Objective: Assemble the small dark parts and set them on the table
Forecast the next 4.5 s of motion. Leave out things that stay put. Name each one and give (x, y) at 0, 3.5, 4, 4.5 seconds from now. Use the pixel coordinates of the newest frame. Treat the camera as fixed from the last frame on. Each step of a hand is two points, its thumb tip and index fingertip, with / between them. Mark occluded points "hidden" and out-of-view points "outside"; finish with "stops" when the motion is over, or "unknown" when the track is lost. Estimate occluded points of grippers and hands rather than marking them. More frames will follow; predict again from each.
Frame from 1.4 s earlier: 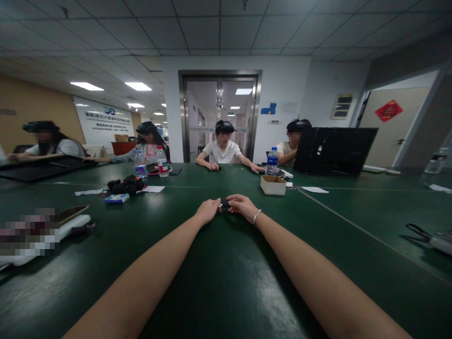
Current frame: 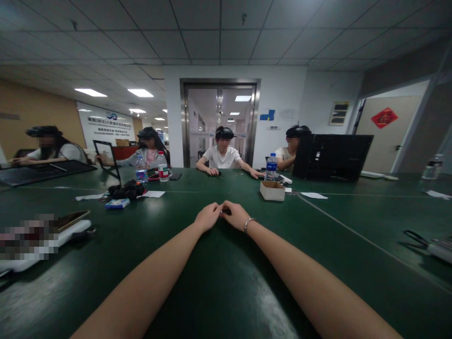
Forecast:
left hand: (222, 205)/(221, 213) (172, 215)/(172, 214) (223, 214)/(224, 210) (224, 215)/(224, 213)
right hand: (220, 215)/(220, 212) (327, 224)/(329, 230) unknown

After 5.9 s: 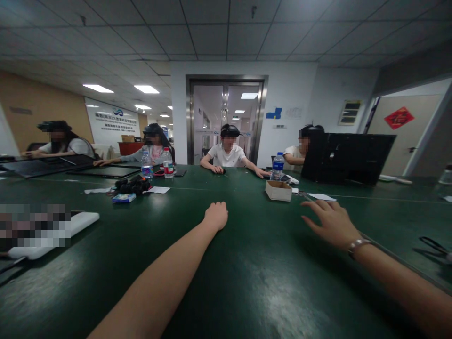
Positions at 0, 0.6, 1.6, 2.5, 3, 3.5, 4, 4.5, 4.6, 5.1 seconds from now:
left hand: (229, 211)/(226, 209) (217, 196)/(219, 198) (228, 199)/(223, 198) (225, 204)/(220, 205) (221, 200)/(215, 205) (218, 198)/(213, 207) (217, 199)/(213, 208) (217, 201)/(214, 210) (217, 200)/(214, 210) (218, 199)/(216, 205)
right hand: (303, 217)/(302, 207) (217, 215)/(215, 209) (220, 213)/(225, 214) (222, 212)/(222, 209) (223, 213)/(220, 207) (220, 213)/(218, 205) (222, 213)/(217, 204) (226, 211)/(218, 206) (226, 211)/(218, 206) (222, 212)/(220, 205)

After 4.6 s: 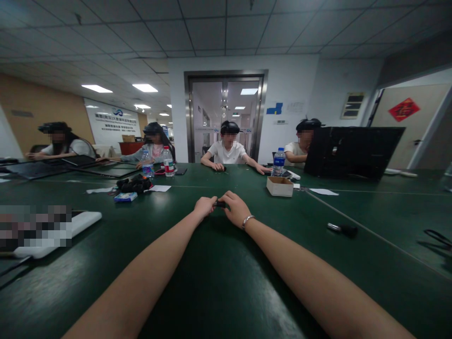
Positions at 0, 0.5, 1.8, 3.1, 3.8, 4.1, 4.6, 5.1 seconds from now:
left hand: (217, 197)/(215, 207) (218, 196)/(216, 202) (221, 197)/(220, 201) stops
right hand: (227, 208)/(219, 203) (223, 208)/(220, 201) (227, 200)/(226, 197) stops

